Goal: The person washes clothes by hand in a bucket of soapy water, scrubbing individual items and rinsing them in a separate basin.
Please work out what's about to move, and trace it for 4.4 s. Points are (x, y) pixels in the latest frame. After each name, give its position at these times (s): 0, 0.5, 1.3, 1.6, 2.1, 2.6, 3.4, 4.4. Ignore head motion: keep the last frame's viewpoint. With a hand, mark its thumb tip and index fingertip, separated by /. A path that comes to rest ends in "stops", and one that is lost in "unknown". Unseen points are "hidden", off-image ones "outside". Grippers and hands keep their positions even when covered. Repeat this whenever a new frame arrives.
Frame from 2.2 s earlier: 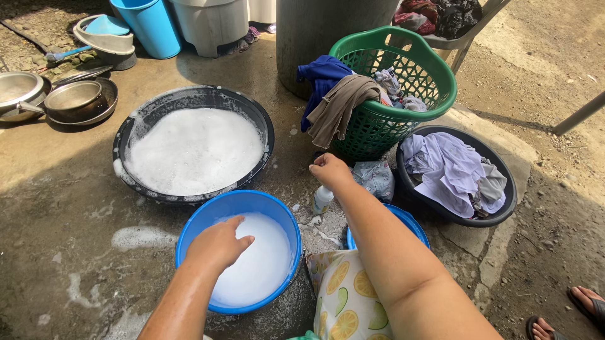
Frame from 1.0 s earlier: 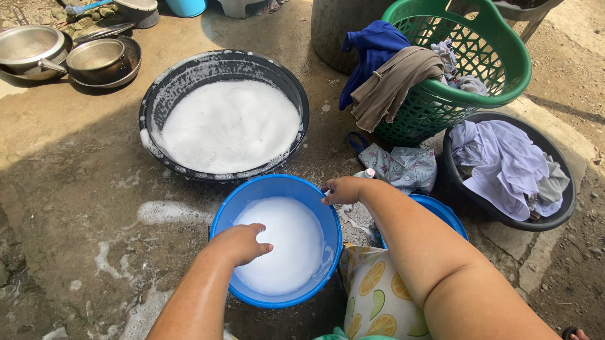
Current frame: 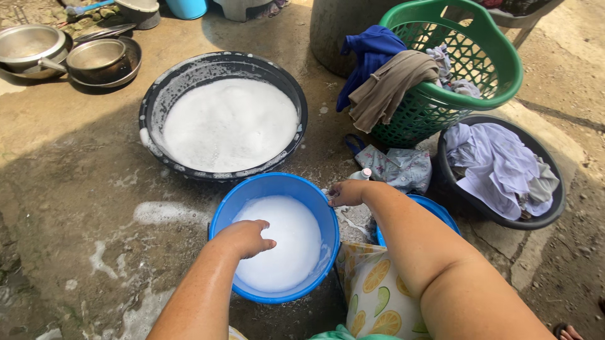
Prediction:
left hand: (272, 247)/(264, 224) (278, 239)/(272, 217) (258, 243)/(251, 220) (251, 242)/(244, 219) (254, 240)/(246, 218) (246, 246)/(230, 223) (232, 277)/(220, 253) (258, 243)/(245, 223)
right hand: (329, 205)/(333, 192) (475, 82)/(522, 29) (294, 302)/(278, 286) (279, 298)/(265, 280) (277, 298)/(264, 282) (265, 256)/(278, 247) (280, 258)/(291, 253) (265, 217)/(256, 217)

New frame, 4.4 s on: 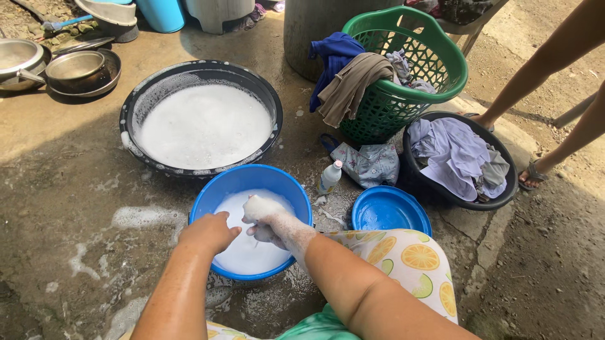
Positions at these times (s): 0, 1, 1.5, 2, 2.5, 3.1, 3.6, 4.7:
white soap bar: (257, 208) (300, 183) (369, 133) hidden hidden hidden hidden hidden
black floral garment: (460, 9) (460, 9) (460, 9) (446, 96) (248, 228) (258, 241) (257, 230) (257, 238)
pink and grey clothes bundle: outside outside outside outside outside outside hidden (397, 121)
left hand: (237, 234)/(225, 217) (250, 220)/(240, 203) (249, 223)/(238, 207) (252, 222)/(242, 204) (226, 245)/(222, 226) (242, 247)/(232, 216) (243, 245)/(232, 216) (251, 242)/(242, 217)
right hand: (243, 208)/(235, 210) (314, 165)/(303, 164) (418, 126)/(378, 109) (446, 82)/(409, 61) (267, 246)/(265, 238) (244, 217)/(254, 201) (282, 169)/(287, 174) (453, 92)/(420, 82)

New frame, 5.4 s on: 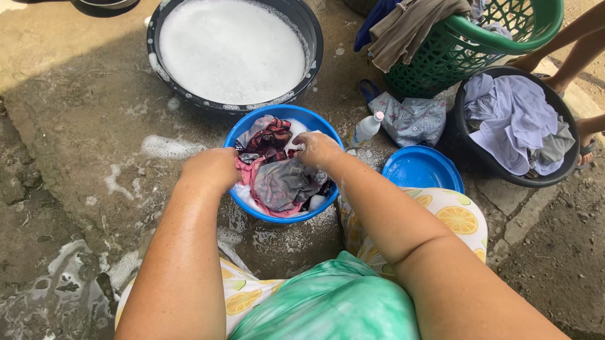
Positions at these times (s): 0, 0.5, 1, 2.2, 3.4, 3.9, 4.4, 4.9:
blue plastic bucket: (284, 163) (284, 163) (284, 163) (284, 163) (284, 163) (284, 163) (248, 176) (243, 179)
pink and grey clothes bundle: (277, 172) (267, 172) (269, 174) (271, 204) (290, 172) stops
maroon patterned garment: hidden (565, 38) hidden (256, 157) (283, 132) (279, 182) (274, 184) (274, 183)
pale blue patterned fabric bag: (410, 119) (410, 119) (410, 119) (410, 119) (410, 119) (410, 119) (391, 114) (391, 117)
left hand: (236, 178)/(232, 166) (250, 177)/(242, 152) (257, 174)/(245, 151) (260, 183)/(248, 177) (265, 108)/(265, 108) (270, 151)/(259, 157) (262, 237)/(257, 224) (258, 250)/(253, 236)
right hand: (297, 156)/(294, 142) (285, 195)/(281, 181) (421, 90)/(383, 98) (270, 186)/(275, 179) (269, 126)/(275, 130) (371, 139)/(357, 134) (396, 138)/(392, 139) (402, 132)/(402, 133)

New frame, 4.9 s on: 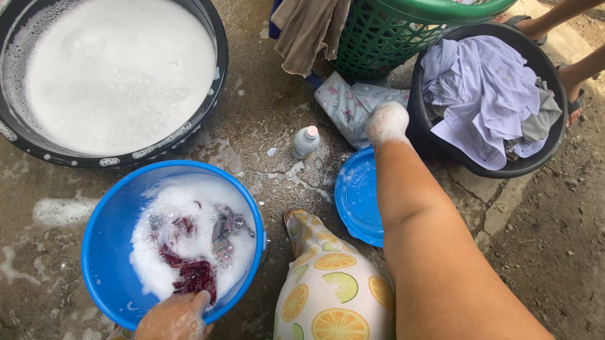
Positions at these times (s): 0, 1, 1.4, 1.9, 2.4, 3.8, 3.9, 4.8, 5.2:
pale blue patterned fabric bag: (359, 108) (355, 106) (347, 101) (353, 108) (354, 106) (362, 94) (364, 99) (412, 168) (398, 179)
left hand: (207, 330)/(202, 309) (210, 323)/(203, 302) (207, 321)/(200, 304) (202, 328)/(199, 308) (189, 320)/(194, 307) (205, 331)/(202, 306) (205, 336)/(205, 307) (212, 320)/(205, 300) (212, 326)/(201, 307)
right hand: (377, 124)/(377, 124) (362, 139)/(364, 136) (378, 113)/(381, 108) (355, 128)/(353, 100) (357, 118)/(363, 114) (398, 88)/(395, 99) (398, 90)/(398, 99) (444, 104)/(449, 119) (397, 225)/(409, 209)

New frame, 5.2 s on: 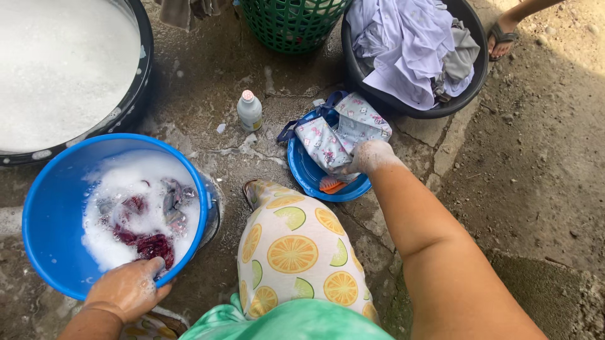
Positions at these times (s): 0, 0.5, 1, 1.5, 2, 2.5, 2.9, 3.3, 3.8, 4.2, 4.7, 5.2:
blue plastic bucket: (115, 217) (142, 223) stops
white soap bar: hidden hidden (190, 179) (162, 112) (346, 114) hidden hidden hidden hidden hidden hidden hidden
maroon patterned garment: (151, 246) (110, 230) outside (131, 172) (163, 202) (161, 203) (28, 192) (181, 243) (130, 219) (165, 252) (113, 234) (128, 229)
pale blue patterned fabric bag: (342, 134) (373, 138) stops
left hand: (168, 288)/(157, 273) (119, 202)/(113, 202) outside (113, 213)/(101, 207) (128, 215)/(121, 222) (136, 191)/(136, 190) outside (98, 174)/(130, 160) (29, 174)/(43, 170) (83, 196)/(110, 178) (24, 186)/(48, 155) (113, 180)/(132, 192)
right hand: (344, 176)/(357, 161) (170, 191)/(146, 147) (93, 176)/(106, 166) (17, 82)/(47, 68) (349, 104)/(352, 87) (183, 144)/(181, 90) (127, 200)/(123, 185) (55, 172)/(86, 187) (156, 212)/(148, 204) (74, 162)/(102, 173) (55, 181)/(74, 184) (66, 240)/(80, 151)

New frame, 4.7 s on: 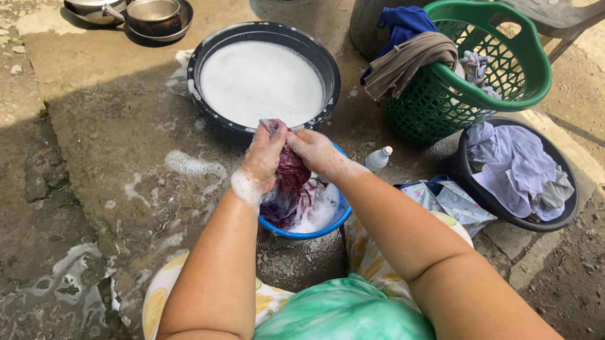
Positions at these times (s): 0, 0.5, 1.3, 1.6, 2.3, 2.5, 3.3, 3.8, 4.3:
maroon patterned garment: (286, 179) (288, 182) (289, 192) (290, 176) (282, 177) (299, 189) (304, 155) (297, 186) (291, 224)
left hand: (283, 128)/(282, 122) (297, 151)/(288, 166) (283, 138)/(287, 156) (266, 136)/(284, 141) (268, 158)/(277, 168) (279, 154)/(285, 161) (316, 166)/(307, 153) (303, 151)/(298, 140) (282, 226)/(286, 219)
right hand: (287, 134)/(281, 143) (291, 162)/(291, 129) (281, 154)/(280, 150) (293, 159)/(296, 153) (250, 224)/(250, 204) (288, 144)/(287, 143) (306, 148)/(309, 146) (313, 143)/(318, 117) (287, 218)/(298, 194)

